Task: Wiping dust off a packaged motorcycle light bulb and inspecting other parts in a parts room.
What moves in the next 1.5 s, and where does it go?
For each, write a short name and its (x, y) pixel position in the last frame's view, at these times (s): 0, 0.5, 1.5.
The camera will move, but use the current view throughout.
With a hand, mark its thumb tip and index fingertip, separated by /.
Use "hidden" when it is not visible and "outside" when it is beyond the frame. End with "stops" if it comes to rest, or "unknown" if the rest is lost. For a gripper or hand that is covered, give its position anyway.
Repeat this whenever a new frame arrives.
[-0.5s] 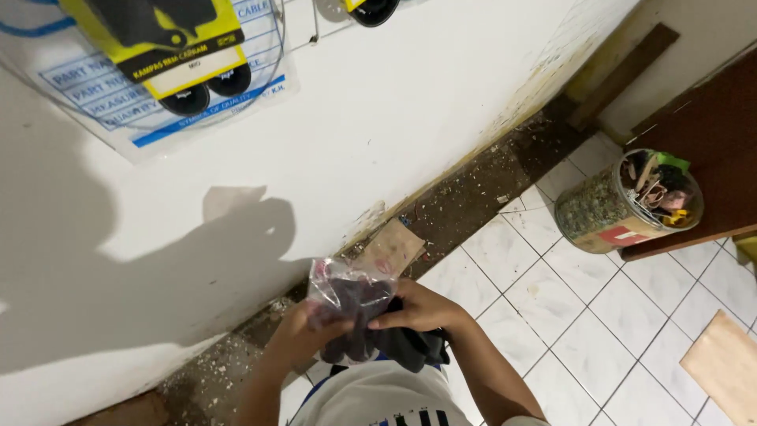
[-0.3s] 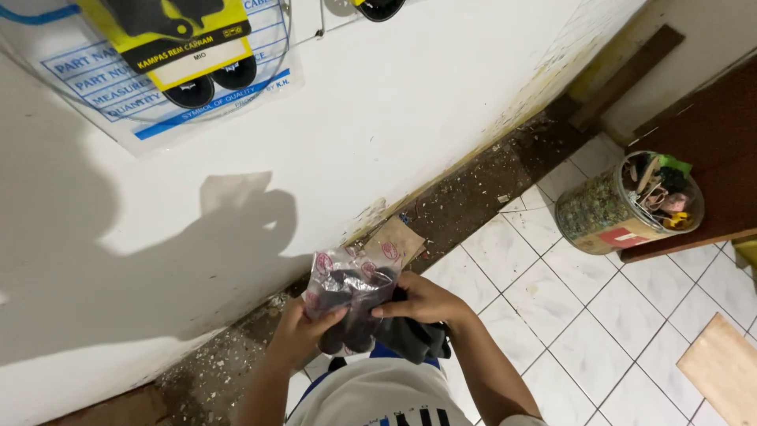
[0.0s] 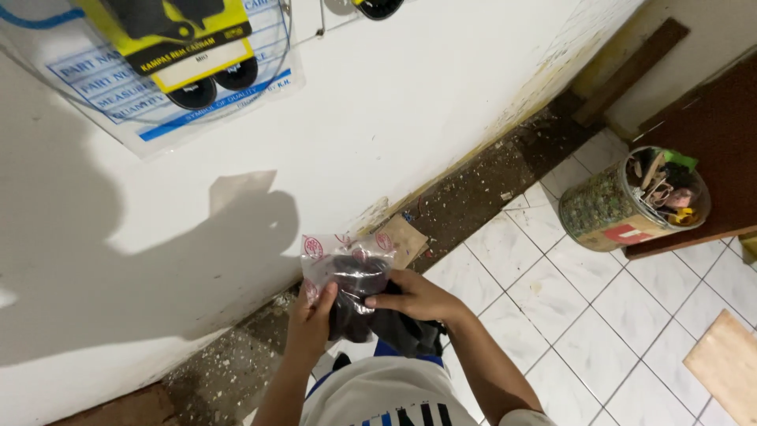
clear plastic bag of dark parts: (349, 288) (336, 274) (388, 255)
black cloth: (408, 333) (407, 334) (433, 312)
left hand: (332, 291)/(336, 282) (320, 277)/(333, 286) (309, 261)/(364, 242)
right hand: (372, 304)/(367, 294) (380, 310)/(364, 283) (411, 277)/(395, 264)

